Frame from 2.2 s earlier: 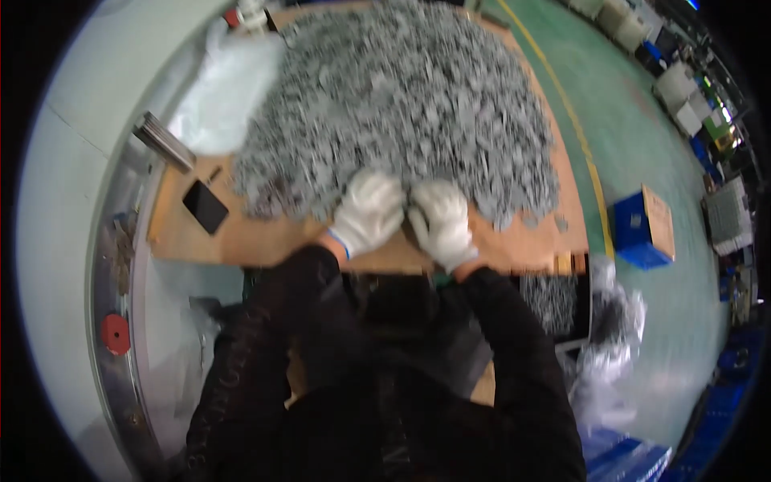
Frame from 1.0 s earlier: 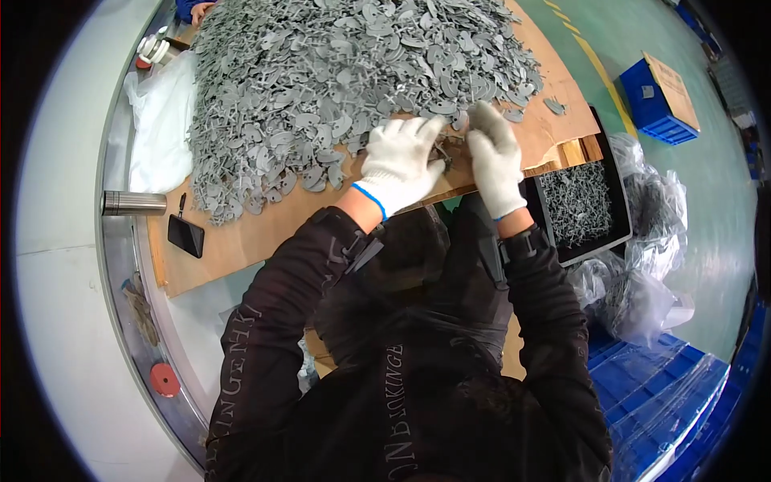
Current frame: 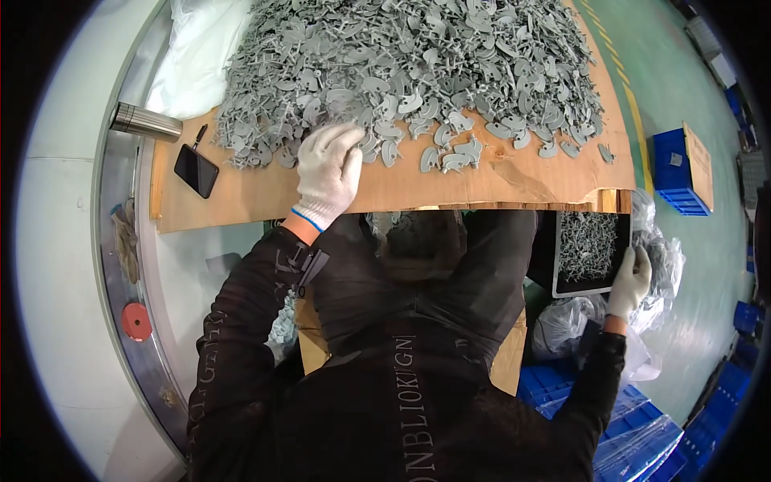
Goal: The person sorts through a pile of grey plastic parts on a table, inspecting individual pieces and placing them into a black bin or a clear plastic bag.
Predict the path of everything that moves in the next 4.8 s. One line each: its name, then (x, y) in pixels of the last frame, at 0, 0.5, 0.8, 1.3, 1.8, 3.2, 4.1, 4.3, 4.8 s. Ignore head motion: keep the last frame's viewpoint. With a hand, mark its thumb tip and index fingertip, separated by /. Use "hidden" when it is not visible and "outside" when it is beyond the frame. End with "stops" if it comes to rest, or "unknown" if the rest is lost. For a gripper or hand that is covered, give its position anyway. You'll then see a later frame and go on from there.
bunch of grey plastic parts: hidden hidden hidden hidden hidden hidden (414, 159) (431, 169) (507, 160)
left hand: (355, 149)/(360, 133) (377, 156)/(379, 139) (386, 144)/(378, 123) (382, 143)/(373, 121) (372, 114)/(384, 96) (312, 67)/(317, 63) (403, 131)/(404, 126) (427, 168)/(427, 158) (394, 81)/(381, 61)
right hand: (631, 249)/(641, 241) (641, 246)/(645, 242) (482, 168)/(479, 150) (399, 124)/(402, 108) (400, 125)/(403, 104) (392, 76)/(379, 59) (403, 120)/(392, 110) (433, 132)/(425, 124) (515, 125)/(513, 118)

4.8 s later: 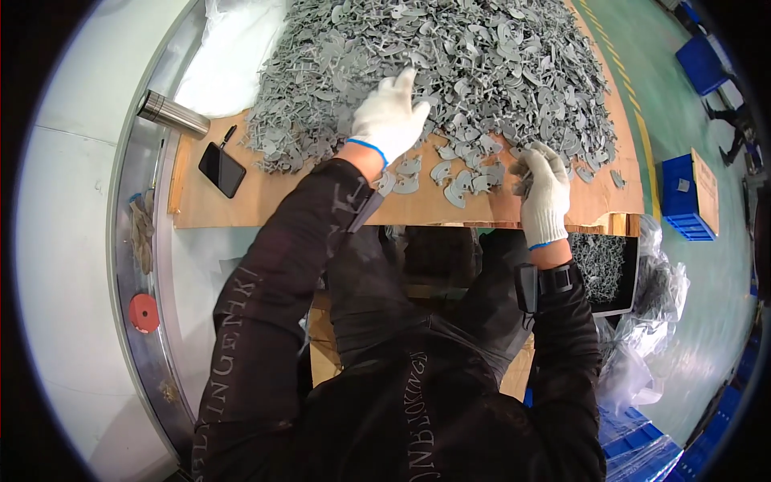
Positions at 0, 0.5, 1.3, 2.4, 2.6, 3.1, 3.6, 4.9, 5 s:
bunch of grey plastic parts: hidden hidden hidden (423, 76) (432, 84) (535, 150) (602, 231) hidden hidden
bunch of grey plastic parts: (523, 181) (519, 160) (510, 127) (518, 153) (521, 159) (551, 189) (608, 249) hidden hidden
left hand: (420, 100)/(407, 80) (389, 80)/(382, 78) (470, 93)/(462, 75) (399, 64)/(421, 63) (407, 70)/(435, 68) (507, 123)/(528, 124) (597, 191)/(611, 204) (545, 185)/(561, 178) (489, 129)/(508, 117)
right hand: (532, 147)/(529, 141) (493, 77)/(498, 52) (507, 127)/(514, 116) (524, 126)/(522, 126) (527, 135)/(523, 131) (575, 174)/(566, 159) (633, 242)/(616, 215) (641, 237)/(647, 227) (619, 207)/(625, 195)

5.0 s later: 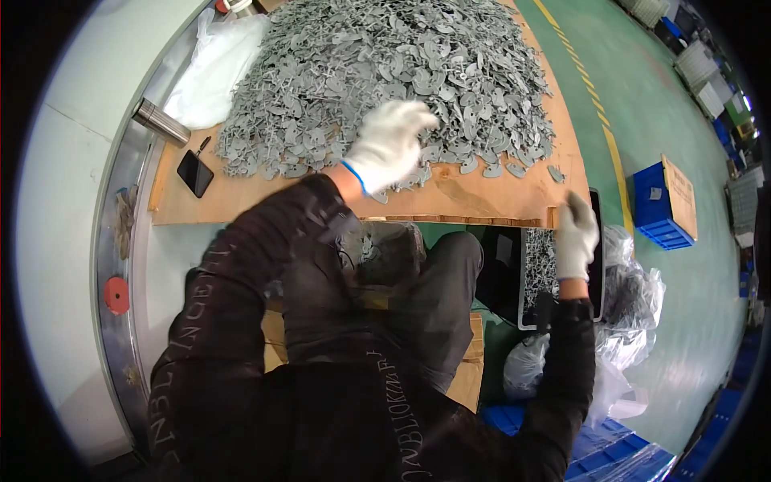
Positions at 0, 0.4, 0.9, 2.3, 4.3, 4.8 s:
bunch of grey plastic parts: hidden (380, 121) (348, 102) (345, 124) hidden hidden
bunch of grey plastic parts: hidden hidden hidden hidden (439, 148) (461, 170)
left hand: (412, 133)/(431, 121) (370, 132)/(375, 116) (347, 105)/(356, 95) (349, 127)/(364, 104) (346, 139)/(337, 126) (349, 139)/(340, 134)
right hand: (563, 205)/(570, 193) (486, 129)/(494, 116) (507, 127)/(513, 130) (460, 107)/(466, 115) (433, 144)/(434, 139) (455, 141)/(450, 144)

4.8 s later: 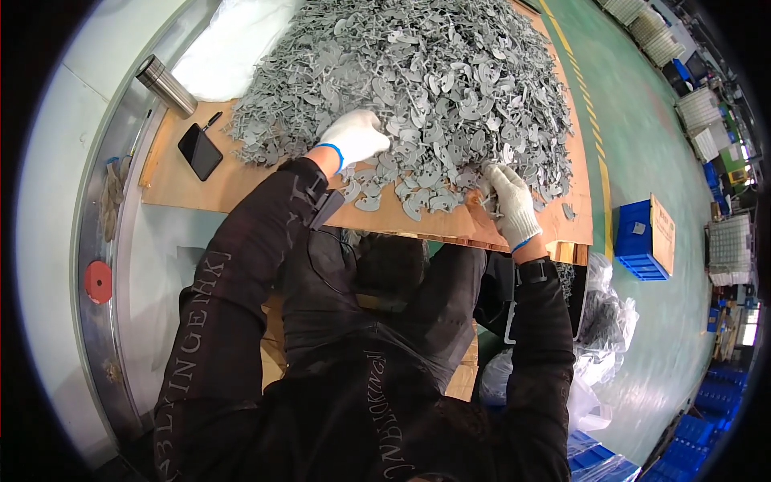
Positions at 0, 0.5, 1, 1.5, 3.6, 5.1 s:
bunch of grey plastic parts: hidden (329, 139) (376, 116) (407, 138) hidden hidden
bunch of grey plastic parts: (489, 196) (492, 202) (488, 203) (458, 177) hidden hidden
left hand: (382, 144)/(370, 136) (342, 120)/(350, 118) (376, 129)/(376, 110) (404, 150)/(404, 131) (591, 296)/(592, 287) (370, 114)/(372, 110)
right hand: (489, 167)/(483, 169) (500, 174)/(489, 170) (493, 175)/(485, 172) (464, 136)/(454, 137) (605, 309)/(605, 303) (399, 104)/(412, 69)

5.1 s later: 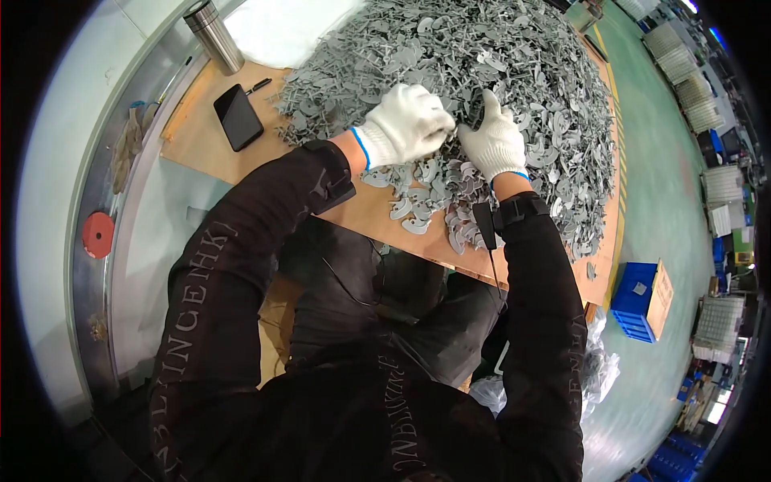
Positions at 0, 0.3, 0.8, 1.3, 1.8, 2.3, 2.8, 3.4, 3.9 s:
bunch of grey plastic parts: hidden hidden (460, 62) (441, 60) (421, 59) (399, 59) (400, 121) (406, 132) (402, 133)
left hand: (440, 130)/(441, 126) (460, 92)/(457, 83) (454, 66)/(447, 50) (437, 52)/(433, 44) (445, 80)/(441, 57) (407, 44)/(418, 44) (387, 92)/(413, 93) (391, 101)/(417, 109) (384, 107)/(403, 111)
right hand: (466, 125)/(488, 92) (468, 124)/(489, 99) (510, 114)/(515, 100) (478, 103)/(490, 96) (481, 105)/(493, 100) (446, 105)/(456, 102) (492, 106)/(476, 102) (411, 115)/(411, 109) (412, 144)/(425, 125)

